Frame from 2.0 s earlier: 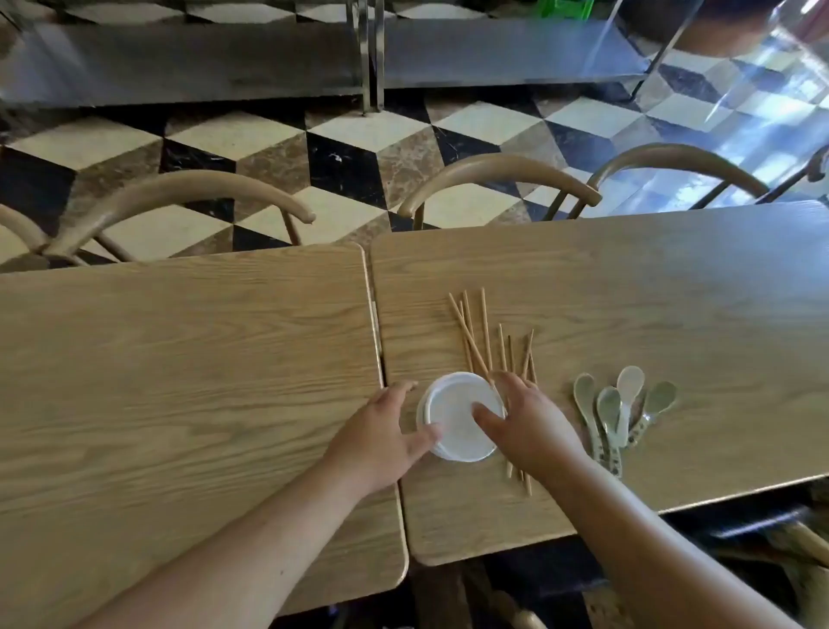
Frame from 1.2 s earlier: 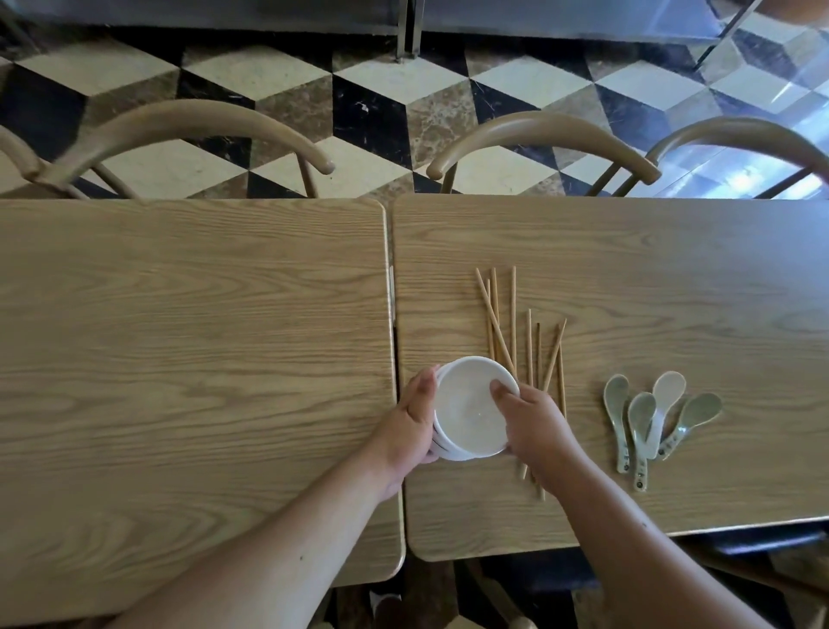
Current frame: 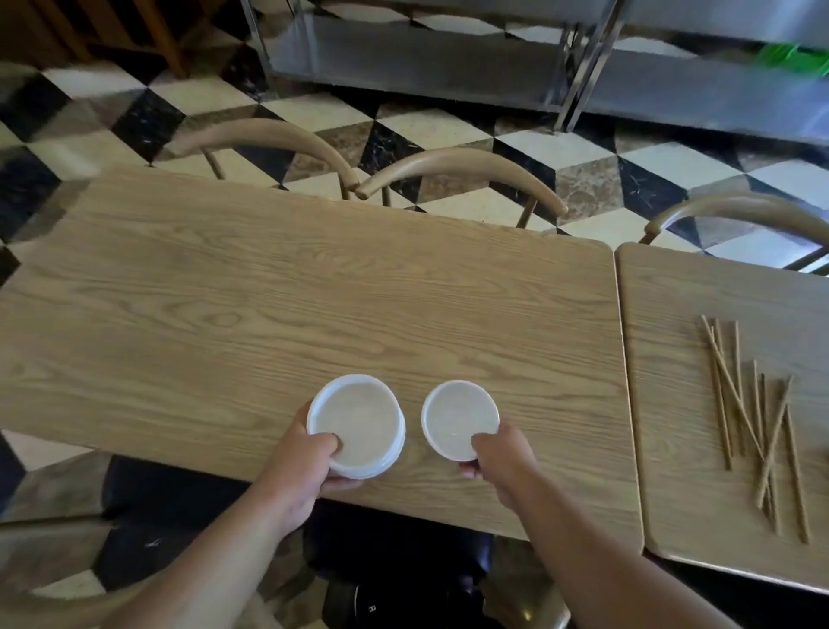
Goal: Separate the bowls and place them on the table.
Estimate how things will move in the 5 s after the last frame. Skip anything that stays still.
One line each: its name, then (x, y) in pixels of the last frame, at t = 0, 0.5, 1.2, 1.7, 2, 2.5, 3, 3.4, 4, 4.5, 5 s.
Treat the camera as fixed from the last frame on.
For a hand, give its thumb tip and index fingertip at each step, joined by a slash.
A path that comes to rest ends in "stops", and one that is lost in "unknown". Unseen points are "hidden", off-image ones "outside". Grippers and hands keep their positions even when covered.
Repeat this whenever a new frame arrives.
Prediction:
white bowl: (355, 423) (386, 430) (163, 400) outside (3, 359) (74, 326) (153, 358) (146, 355) stops
white bowl: hidden hidden (143, 441) outside outside (38, 372) (22, 364) outside outside outside outside
left hand: (335, 447)/(338, 404) (368, 454)/(371, 408) (123, 388)/(138, 373) outside outside (9, 388)/(45, 340) outside/(3, 340) outside outside outside outside
right hand: (486, 451)/(478, 426) (507, 403)/(522, 388) (187, 376)/(197, 389) outside (7, 347)/(19, 360) (85, 318)/(76, 330) (166, 371)/(176, 358) (151, 349)/(191, 345) outside outside outside

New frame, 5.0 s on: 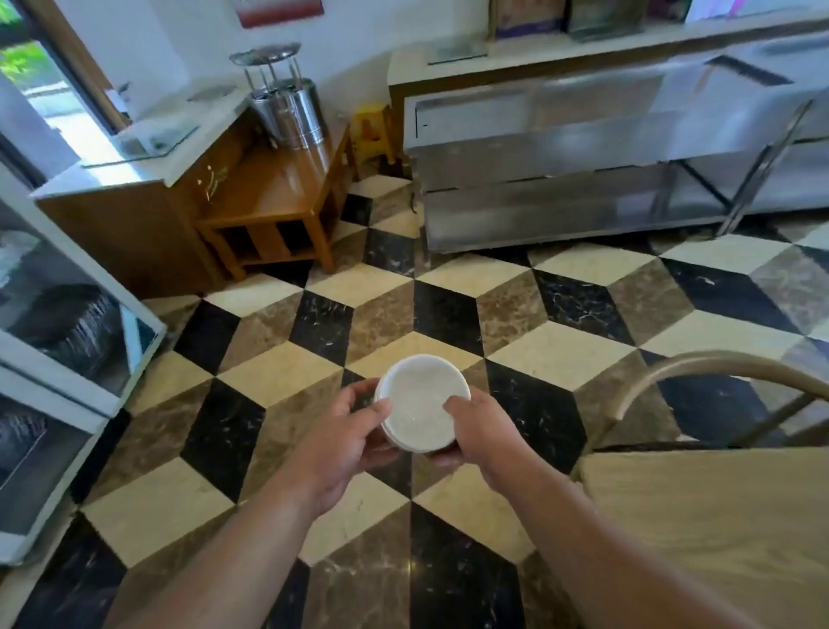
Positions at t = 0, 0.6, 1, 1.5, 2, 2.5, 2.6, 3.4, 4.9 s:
white bowl: (422, 402) (512, 252) (637, 232) (790, 197) outside outside outside outside outside
left hand: (392, 399)/(387, 382) (493, 230)/(497, 224) (623, 210)/(631, 206) (777, 174)/(790, 170) outside outside outside outside outside
right hand: (444, 400)/(448, 389) (529, 255)/(534, 257) (666, 231)/(654, 244) (819, 189)/(814, 200) outside outside outside outside outside

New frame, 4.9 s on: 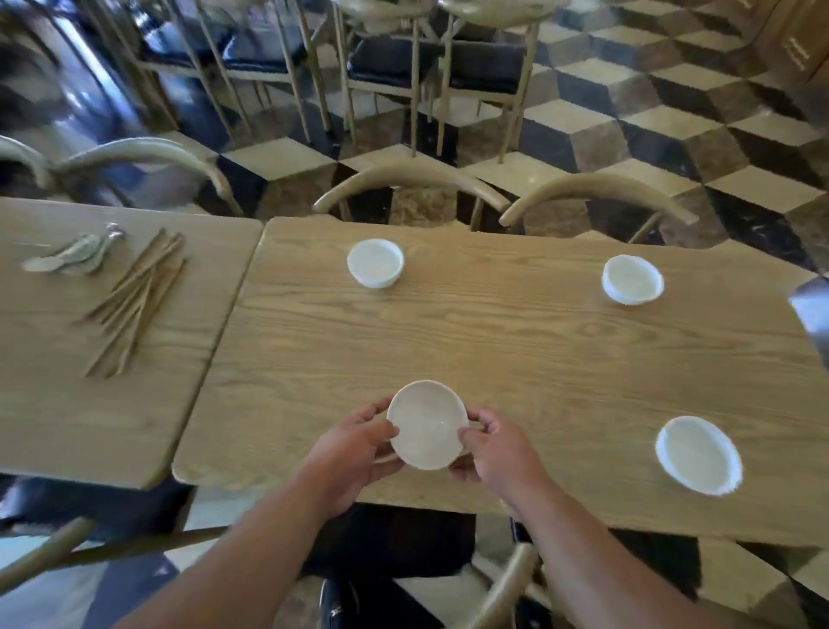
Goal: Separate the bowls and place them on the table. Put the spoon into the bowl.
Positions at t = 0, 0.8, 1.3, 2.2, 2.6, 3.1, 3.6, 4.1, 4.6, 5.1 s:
white bowl: (427, 424) (318, 421) (340, 445) hidden hidden hidden hidden hidden hidden hidden
left hand: (395, 430)/(402, 406) (300, 427)/(302, 418) (502, 439)/(487, 409) unknown
right hand: (463, 432)/(460, 412) (357, 437)/(366, 416) (525, 421)/(544, 399) unknown

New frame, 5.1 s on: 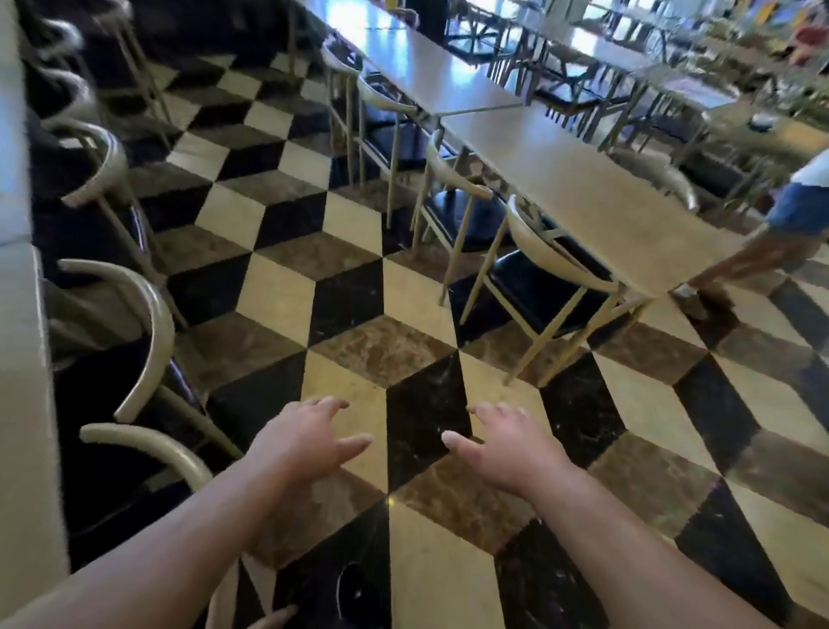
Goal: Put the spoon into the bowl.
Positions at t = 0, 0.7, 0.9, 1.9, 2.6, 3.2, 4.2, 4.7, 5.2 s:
left hand: (379, 432)/(353, 391) (270, 190)/(232, 189) (248, 149)/(209, 148) outside outside outside outside outside outside
right hand: (444, 430)/(467, 398) (340, 172)/(344, 164) (318, 137)/(320, 130) (23, 56)/(23, 55) outside outside outside outside outside

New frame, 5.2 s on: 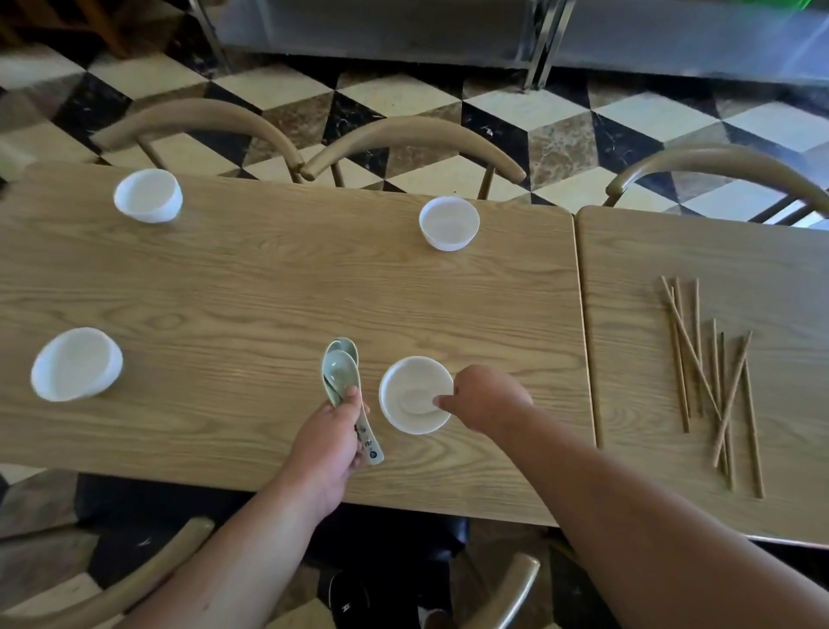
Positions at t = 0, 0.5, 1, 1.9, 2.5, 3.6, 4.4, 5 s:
white ceramic spoon: (427, 403) (448, 404) stops
green ceramic spoon: (351, 402) (218, 370) (0, 333) (62, 354) (95, 366) stops
green ceramic spoon: (347, 366) (220, 334) (117, 337) outside outside outside outside outside
green ceramic spoon: (332, 380) (202, 348) outside outside outside outside outside outside
left hand: (354, 387)/(368, 410) (220, 356)/(234, 385) outside outside outside outside outside outside
right hand: (437, 396)/(461, 404) (210, 393)/(222, 414) (16, 358)/(6, 371) outside outside outside outside outside

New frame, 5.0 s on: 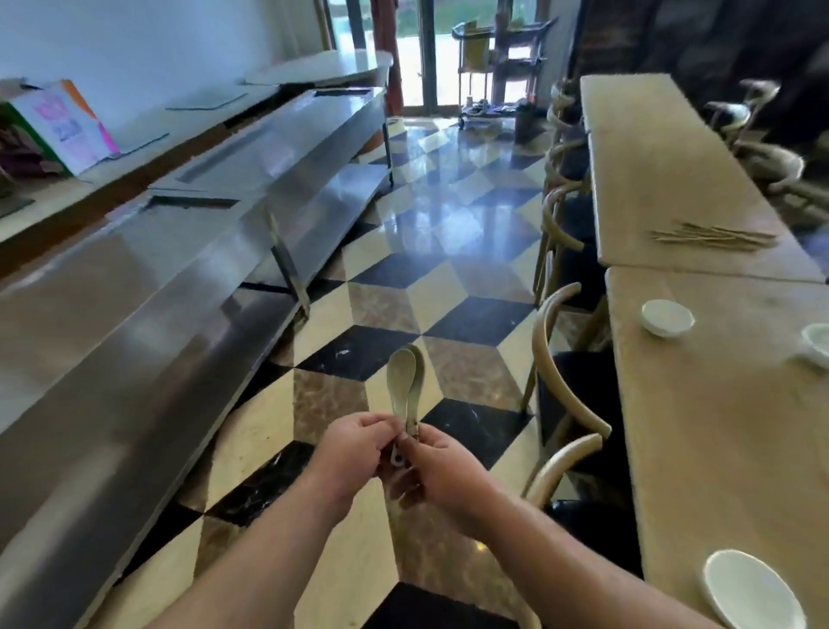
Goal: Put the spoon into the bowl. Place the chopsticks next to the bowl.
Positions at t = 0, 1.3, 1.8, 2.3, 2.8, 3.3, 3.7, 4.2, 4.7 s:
green ceramic spoon: (414, 386) (762, 616) (756, 615) (761, 627) (761, 627) (761, 627) (761, 627) (761, 627) hidden
green ceramic spoon: (400, 392) (734, 524) (758, 528) (692, 341) (666, 326) (663, 329) (663, 329) hidden hidden
left hand: (397, 422)/(409, 430) (737, 537)/(724, 541) (770, 543)/(762, 551) (691, 342)/(690, 353) (676, 313)/(678, 321) (678, 333)/(672, 342) (736, 471)/(734, 492) outside unknown
right hand: (397, 434)/(382, 445) outside outside (695, 343)/(681, 350) (682, 325)/(672, 323) (688, 333)/(680, 348) (724, 462)/(710, 478) unknown

